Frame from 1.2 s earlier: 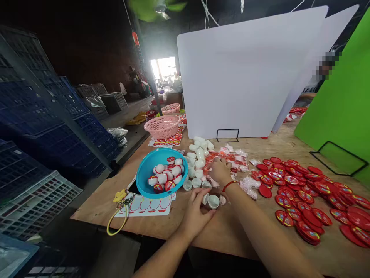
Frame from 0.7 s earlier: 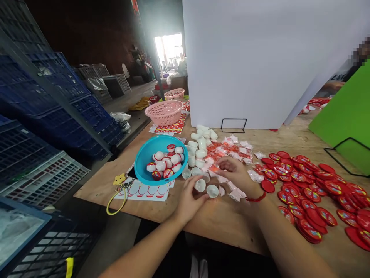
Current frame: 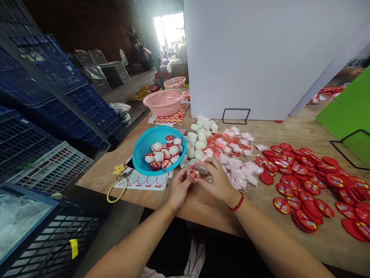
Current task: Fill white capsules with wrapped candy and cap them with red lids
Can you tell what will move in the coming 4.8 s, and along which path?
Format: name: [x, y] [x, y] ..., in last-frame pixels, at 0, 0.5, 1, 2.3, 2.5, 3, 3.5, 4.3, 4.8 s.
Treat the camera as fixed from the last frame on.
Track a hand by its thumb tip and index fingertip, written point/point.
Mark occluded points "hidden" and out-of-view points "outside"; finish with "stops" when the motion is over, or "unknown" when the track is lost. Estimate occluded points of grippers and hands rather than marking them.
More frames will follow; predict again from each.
white plastic capsule: [193, 175] [194, 178] [193, 177] [194, 176] [196, 175] [173, 178] [146, 157] [155, 147] [155, 147]
red round lid: [267, 178] [267, 174] [205, 178] [191, 174] [191, 174] [163, 176] [138, 155] hidden hidden
left hand: [195, 173]/[194, 165] [197, 175]/[196, 169] [193, 173]/[194, 169] [189, 174]/[194, 168] [190, 177]/[194, 170] [163, 171]/[167, 175] [154, 160]/[145, 153] [153, 149]/[146, 137] [201, 207]/[208, 177]
right hand: [195, 176]/[193, 165] [266, 180]/[266, 172] [209, 183]/[208, 175] [190, 181]/[194, 179] [190, 180]/[192, 177] [167, 183]/[174, 172] [158, 201]/[160, 177] [195, 226]/[195, 198] [212, 165]/[189, 147]

